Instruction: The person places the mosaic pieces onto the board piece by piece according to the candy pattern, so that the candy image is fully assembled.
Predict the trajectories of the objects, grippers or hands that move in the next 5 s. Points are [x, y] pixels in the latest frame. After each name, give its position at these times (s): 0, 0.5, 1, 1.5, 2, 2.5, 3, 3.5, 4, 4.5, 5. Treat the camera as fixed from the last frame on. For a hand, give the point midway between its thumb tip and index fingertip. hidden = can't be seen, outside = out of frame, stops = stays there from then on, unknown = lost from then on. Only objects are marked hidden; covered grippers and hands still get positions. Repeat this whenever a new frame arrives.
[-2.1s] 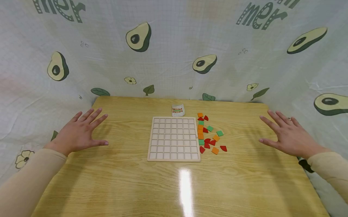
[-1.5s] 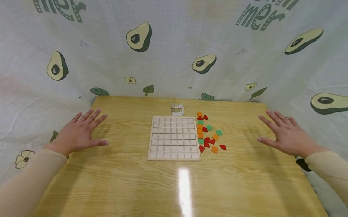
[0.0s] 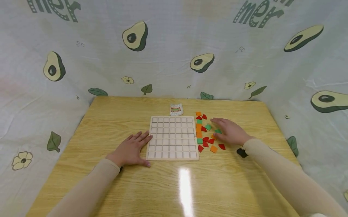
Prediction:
red quarter-circle tile: [204, 117] [204, 117] [206, 119] [207, 121] [209, 122] [209, 121] [209, 121] [211, 120] [211, 119] [196, 129] [197, 129]
right hand: [214, 128] [207, 118] [208, 121] [210, 123] [211, 122] [211, 122] [210, 123] [212, 123] [210, 124] [196, 131] [197, 131]

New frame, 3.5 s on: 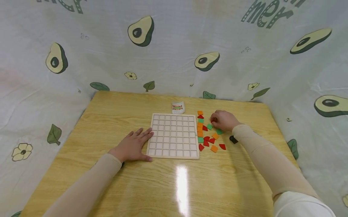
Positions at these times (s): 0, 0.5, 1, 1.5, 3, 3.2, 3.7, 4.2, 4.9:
red quarter-circle tile: [214, 120] [214, 118] [198, 128] [199, 128] [199, 130] [200, 130] [201, 129] stops
right hand: [214, 123] [212, 123] [198, 130] [198, 130] [201, 131] stops

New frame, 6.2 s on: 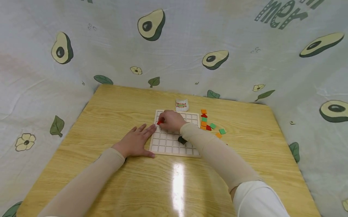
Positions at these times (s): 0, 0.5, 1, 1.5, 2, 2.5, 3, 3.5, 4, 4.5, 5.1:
red quarter-circle tile: [211, 138] [211, 138] [211, 138] [211, 138] [211, 138] [211, 138] [211, 138] [211, 138] [211, 136] [201, 125] [167, 123]
right hand: [160, 124] [158, 124] [160, 123] [176, 124] [210, 132] [219, 133] [212, 133] [212, 139] [212, 139] [201, 127] [167, 125]

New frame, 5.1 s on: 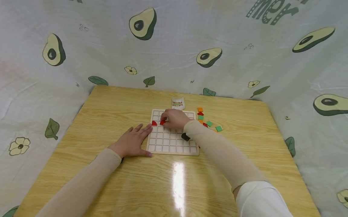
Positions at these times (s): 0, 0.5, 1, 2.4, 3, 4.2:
orange square tile: hidden hidden hidden [217, 133] [217, 133] [200, 125]
right hand: [163, 124] [161, 125] [167, 123] [219, 135] [218, 135] [200, 127]

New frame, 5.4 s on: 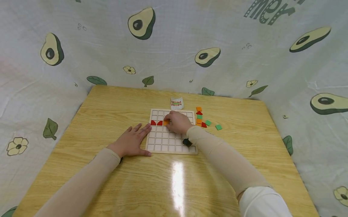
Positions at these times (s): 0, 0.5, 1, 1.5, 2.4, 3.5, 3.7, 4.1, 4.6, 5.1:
orange square tile: [213, 145] [213, 145] [213, 145] [213, 145] [213, 144] [214, 141] [212, 136] [190, 124] [176, 123] [172, 124]
right hand: [165, 124] [166, 124] [187, 122] [211, 129] [215, 147] [216, 142] [213, 138] [192, 126] [176, 124] [172, 125]

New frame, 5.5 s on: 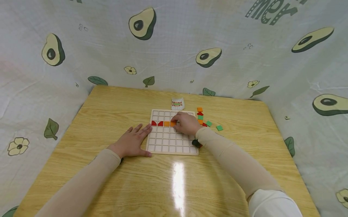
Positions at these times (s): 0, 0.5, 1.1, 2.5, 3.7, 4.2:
red quarter-circle tile: [212, 137] [212, 137] [212, 137] [213, 135] [193, 124] [180, 123]
right hand: [173, 125] [187, 122] [214, 137] [212, 138] [192, 126] [178, 125]

